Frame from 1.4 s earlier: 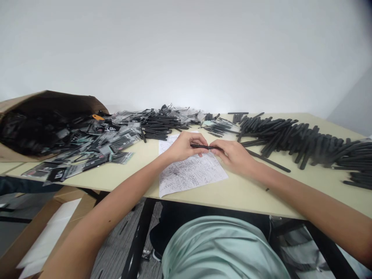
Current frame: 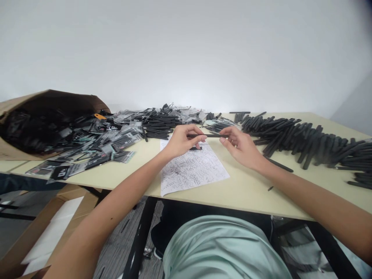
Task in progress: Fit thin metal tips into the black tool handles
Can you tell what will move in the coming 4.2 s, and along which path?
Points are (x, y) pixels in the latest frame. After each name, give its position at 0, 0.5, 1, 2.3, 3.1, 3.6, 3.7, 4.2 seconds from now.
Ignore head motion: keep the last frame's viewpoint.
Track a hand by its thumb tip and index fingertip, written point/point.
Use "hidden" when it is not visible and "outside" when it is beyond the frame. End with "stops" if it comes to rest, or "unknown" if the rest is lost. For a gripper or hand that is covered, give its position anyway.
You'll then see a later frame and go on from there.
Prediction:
short black cap: (196, 148) (196, 148) (196, 148) (196, 148) (195, 147) (195, 147) (196, 147) (197, 136)
left hand: (208, 138)/(204, 139) (209, 139)/(204, 139) (209, 139)/(203, 137) (209, 142)/(204, 140) (209, 147)/(202, 145) (201, 151)/(200, 148) (202, 150)/(201, 148) (203, 140)/(207, 135)
right hand: (220, 141)/(220, 136) (223, 136)/(221, 140) (225, 135)/(223, 146) (221, 139)/(220, 148) (220, 139)/(227, 154) (229, 134)/(224, 134) (230, 135)/(225, 135) (233, 132)/(228, 133)

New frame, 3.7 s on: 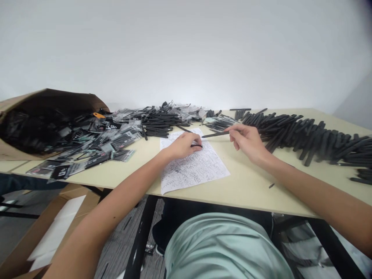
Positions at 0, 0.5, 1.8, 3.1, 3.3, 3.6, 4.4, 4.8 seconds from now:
black pen-like tool handle: (219, 134) (220, 131) (214, 141) (279, 119) hidden hidden hidden hidden
short black cap: (196, 145) (196, 134) (200, 142) hidden hidden hidden hidden hidden
black pen-like tool handle: (145, 134) (145, 134) (145, 134) hidden hidden (140, 128) (210, 146) (210, 145)
left hand: (202, 148)/(201, 146) (203, 137)/(207, 133) (206, 143)/(210, 140) unknown
right hand: (230, 132)/(225, 132) (233, 129)/(229, 130) (221, 138)/(218, 141) (275, 122)/(281, 123) (269, 122)/(278, 125) (268, 120)/(277, 123) (213, 151)/(214, 146) (214, 149)/(217, 148)

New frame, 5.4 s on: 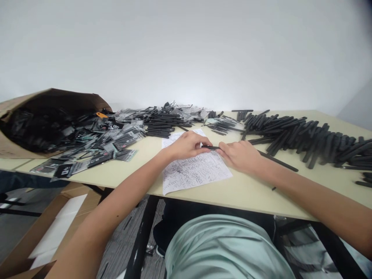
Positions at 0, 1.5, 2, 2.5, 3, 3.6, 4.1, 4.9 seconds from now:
left hand: (211, 151)/(213, 148) (208, 154)/(207, 144) (211, 148)/(207, 152) (211, 149)/(207, 148) (211, 151)/(209, 145) (212, 152)/(211, 143) (210, 142)/(204, 152) (210, 142)/(204, 150)

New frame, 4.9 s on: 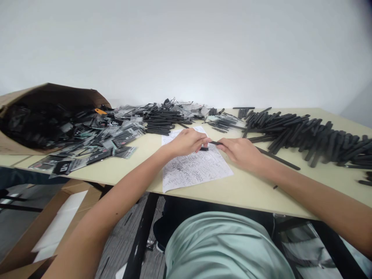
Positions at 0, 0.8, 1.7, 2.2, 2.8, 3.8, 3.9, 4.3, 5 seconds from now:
black pen-like tool handle: (218, 143) (217, 142) (220, 140) (219, 141) (219, 145) (219, 151) (219, 151) (219, 153) (227, 144)
short black cap: (203, 149) (203, 149) (197, 143) (199, 137) (202, 142) (205, 149) (205, 149) (205, 150) (198, 147)
left hand: (211, 140)/(205, 148) (209, 138)/(200, 147) (204, 147)/(203, 145) (204, 140)/(208, 137) (210, 145)/(216, 143) (212, 154)/(217, 151) (212, 154)/(218, 151) (213, 155)/(217, 154) (195, 143)/(195, 141)
right hand: (219, 147)/(220, 147) (220, 146)/(219, 144) (227, 143)/(225, 146) (226, 144)/(224, 148) (221, 145)/(220, 149) (221, 153)/(219, 159) (221, 153)/(220, 160) (220, 154)/(219, 160) (223, 143)/(222, 147)

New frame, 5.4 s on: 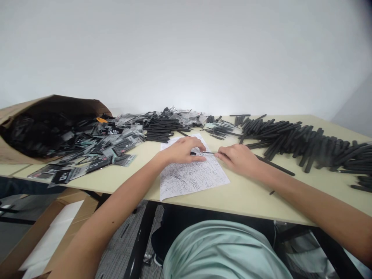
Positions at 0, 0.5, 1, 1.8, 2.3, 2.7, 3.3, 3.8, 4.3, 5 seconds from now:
black pen-like tool handle: (224, 155) (230, 142) (256, 128) (241, 141) (238, 141) (238, 141) hidden hidden hidden hidden
short black cap: (193, 153) (188, 152) (188, 152) (188, 152) (188, 152) (188, 152) (190, 152) (189, 145) (188, 140) (191, 144)
thin metal tip: (208, 153) (203, 141) (182, 135) hidden hidden hidden hidden hidden hidden hidden
thin metal tip: hidden hidden hidden hidden hidden hidden hidden (214, 147) (216, 138) (216, 139)
left hand: (206, 159)/(205, 152) (198, 142)/(195, 144) (187, 138)/(186, 137) (168, 139)/(169, 136) (177, 138)/(176, 136) (187, 142)/(187, 141) (194, 156)/(192, 153) (196, 149)/(195, 148) (197, 143)/(201, 142) (199, 145)/(204, 144)
right hand: (216, 154)/(222, 159) (225, 143)/(223, 144) (251, 128)/(249, 130) (237, 139)/(238, 142) (232, 141)/(231, 142) (233, 141)/(233, 142) (233, 142)/(232, 143) (232, 146)/(227, 146) (226, 143)/(222, 145) (230, 143)/(224, 145)

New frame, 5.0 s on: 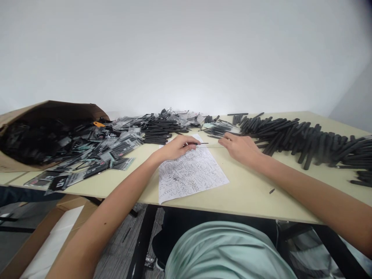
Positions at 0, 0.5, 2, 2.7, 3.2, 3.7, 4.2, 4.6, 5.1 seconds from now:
black pen-like tool handle: hidden (223, 146) (223, 146) (216, 152) (214, 151) (212, 151) (214, 142) (211, 145) (210, 143)
short black cap: (189, 145) (197, 148) (190, 144) (198, 150) (198, 150) (198, 150) (195, 144) stops
thin metal tip: (214, 139) (211, 148) (210, 146) hidden hidden hidden hidden hidden hidden
left hand: (197, 146)/(202, 145) (205, 151)/(210, 150) (201, 145)/(201, 148) (210, 155)/(211, 148) (211, 155)/(211, 148) (210, 156)/(210, 150) (207, 147)/(207, 144) (205, 149)/(204, 144) (204, 147)/(203, 143)
right hand: (229, 143)/(223, 145) (223, 147)/(216, 149) (217, 147)/(214, 146) (214, 156)/(211, 151) (213, 154)/(211, 150) (212, 154)/(212, 152) (216, 146)/(215, 138) (219, 142)/(222, 156) (220, 141)/(221, 150)

